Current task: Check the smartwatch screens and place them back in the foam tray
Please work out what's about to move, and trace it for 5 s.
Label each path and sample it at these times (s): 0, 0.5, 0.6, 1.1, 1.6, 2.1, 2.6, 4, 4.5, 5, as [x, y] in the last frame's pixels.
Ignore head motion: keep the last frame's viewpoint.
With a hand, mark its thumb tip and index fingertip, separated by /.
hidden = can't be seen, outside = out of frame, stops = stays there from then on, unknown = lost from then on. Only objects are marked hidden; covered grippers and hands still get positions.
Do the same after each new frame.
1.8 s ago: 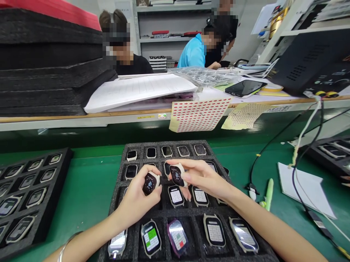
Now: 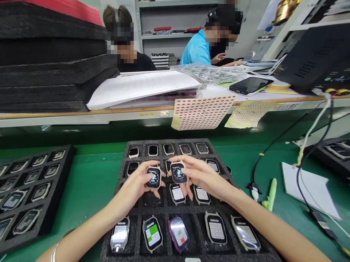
silver smartwatch: [153, 177] [156, 177] [156, 178] [155, 176] [156, 181] [156, 180] [150, 173] [148, 193] hidden hidden
silver smartwatch: [178, 172] [180, 172] [180, 172] [183, 174] [193, 166] hidden hidden hidden hidden hidden
silver smartwatch: [168, 166] [168, 166] [168, 166] [168, 166] [168, 166] [168, 168] [170, 167] [198, 190] [203, 197] [197, 189]
left hand: [154, 173]/[161, 163] [155, 177]/[163, 165] [155, 177]/[163, 165] [156, 178]/[161, 163] [163, 179]/[164, 169] [164, 191]/[163, 168] [158, 177]/[156, 162] [163, 195]/[155, 184] unknown
right hand: [181, 170]/[170, 160] [179, 171]/[169, 156] [180, 171]/[169, 157] [180, 185]/[173, 160] [193, 175]/[186, 159] [169, 170]/[167, 163] [174, 159]/[174, 161] [187, 196]/[165, 173] [189, 199]/[164, 173] [186, 192]/[166, 170]

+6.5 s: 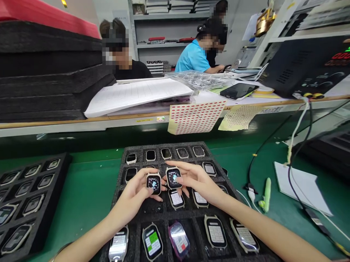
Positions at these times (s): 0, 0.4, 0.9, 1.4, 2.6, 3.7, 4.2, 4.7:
silver smartwatch: [154, 184] [155, 185] [151, 184] [153, 188] [137, 187] [138, 190] [138, 188] [138, 185]
silver smartwatch: hidden hidden hidden [150, 169] [159, 177] stops
left hand: [154, 187]/[159, 172] [157, 187]/[160, 173] [156, 183]/[158, 172] [160, 190]/[160, 178] [150, 189]/[146, 181] [147, 189]/[146, 183] [145, 189]/[144, 183] [146, 186]/[145, 179]
right hand: [176, 178]/[166, 162] [173, 181]/[167, 165] [172, 182]/[164, 164] [155, 173]/[150, 172] [163, 178]/[150, 164] [163, 180]/[151, 168] [163, 180]/[151, 167] [162, 179]/[151, 165]

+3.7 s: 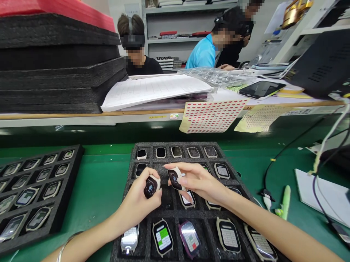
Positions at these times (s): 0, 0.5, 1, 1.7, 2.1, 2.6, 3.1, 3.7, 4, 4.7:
silver smartwatch: [151, 186] [151, 185] [151, 181] [154, 178] [156, 179] [152, 176] [151, 181] [156, 191] [159, 205] [140, 174]
silver smartwatch: [175, 178] [176, 178] [176, 178] [177, 172] [177, 172] [176, 172] [160, 168] [156, 169] stops
silver smartwatch: [141, 170] [141, 170] [141, 170] [141, 170] [141, 170] [141, 170] [141, 170] [141, 170] [140, 172] [161, 172]
left hand: [160, 187]/[159, 180] [158, 187]/[158, 180] [159, 183]/[158, 176] [156, 180]/[159, 166] [155, 182]/[161, 167] [155, 179]/[158, 166] [157, 179]/[159, 170] [166, 204]/[166, 183] [167, 222]/[171, 195] [152, 177]/[148, 164]
right hand: [179, 179]/[165, 166] [179, 179]/[165, 164] [178, 178]/[165, 163] [178, 175]/[170, 162] [179, 176]/[169, 157] [175, 186]/[168, 155] [163, 177]/[156, 161] [158, 171]/[150, 166] [139, 171]/[139, 169] [163, 168]/[154, 156]

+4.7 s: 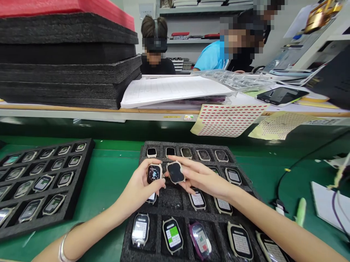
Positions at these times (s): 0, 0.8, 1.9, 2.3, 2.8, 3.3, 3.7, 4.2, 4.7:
silver smartwatch: [154, 173] [157, 181] [157, 184] [157, 181] [157, 181] [157, 179] [158, 174] [161, 178] [158, 175]
silver smartwatch: [176, 172] [180, 178] [181, 185] [181, 183] [180, 183] [180, 185] [180, 179] [183, 181] [178, 179]
left hand: [166, 177]/[162, 163] [169, 184]/[166, 171] [165, 187]/[167, 178] [164, 184]/[166, 175] [165, 185]/[167, 175] [164, 182]/[165, 174] [161, 176]/[164, 161] [161, 179]/[167, 163] [161, 177]/[165, 160]
right hand: [178, 169]/[168, 156] [184, 178]/[171, 164] [185, 187]/[170, 168] [185, 186]/[170, 168] [182, 183]/[169, 167] [183, 187]/[169, 170] [182, 182]/[171, 168] [184, 181]/[175, 164] [178, 195]/[171, 165]

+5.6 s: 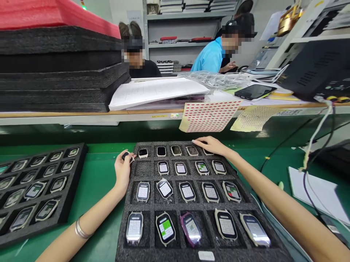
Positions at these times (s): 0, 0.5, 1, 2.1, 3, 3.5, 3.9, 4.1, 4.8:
silver smartwatch: [127, 156] [116, 169] [137, 182] [148, 176] [150, 180] [149, 179] [148, 179] [148, 178] [148, 170]
silver smartwatch: [143, 152] [143, 152] [138, 165] [168, 163] [168, 167] [168, 169] [169, 167] stops
black foam tray: [188, 194] [188, 216] [186, 208] stops
left hand: [132, 153]/[128, 150] [126, 167]/[119, 159] [145, 184]/[145, 173] [155, 175]/[154, 167] [157, 182]/[156, 173] [156, 181]/[156, 172] [155, 181]/[156, 172] [155, 180]/[156, 170] [150, 176]/[153, 158]
right hand: [194, 141]/[193, 144] [170, 157]/[167, 155] [135, 167]/[137, 166] [171, 162]/[160, 153] [169, 167]/[158, 160] [168, 170]/[158, 161] [168, 168]/[159, 160] [168, 168]/[159, 159] [170, 163]/[161, 157]

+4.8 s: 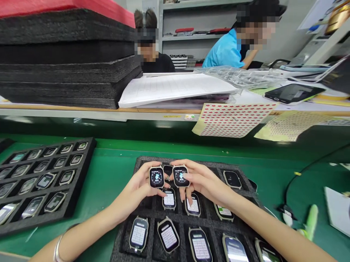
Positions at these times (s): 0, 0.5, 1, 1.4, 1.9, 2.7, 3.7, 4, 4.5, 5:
silver smartwatch: [156, 177] [156, 176] [151, 175] [146, 186] [147, 190] hidden [148, 193] stops
silver smartwatch: [180, 176] [181, 177] [175, 176] [147, 163] [150, 170] stops
silver smartwatch: [167, 170] [167, 170] [167, 170] [166, 171] [166, 172] [208, 161] [213, 177] [211, 178] [215, 182] [218, 184]
silver smartwatch: hidden hidden hidden hidden hidden [194, 176] [180, 176] [181, 178] stops
left hand: [158, 185]/[162, 164] [158, 182]/[163, 166] [154, 180]/[158, 165] [152, 184]/[155, 174] [154, 199]/[155, 176] [198, 175]/[197, 176] [190, 179]/[189, 161] [188, 181]/[191, 164] [188, 184]/[193, 168] [188, 184]/[193, 167]
right hand: [182, 174]/[172, 164] [181, 177]/[171, 163] [173, 189]/[167, 165] [149, 176]/[143, 162] [166, 173]/[166, 166] [211, 159]/[201, 143] [212, 175]/[197, 161] [210, 179]/[195, 163] [212, 183]/[196, 166] [214, 186]/[197, 168]

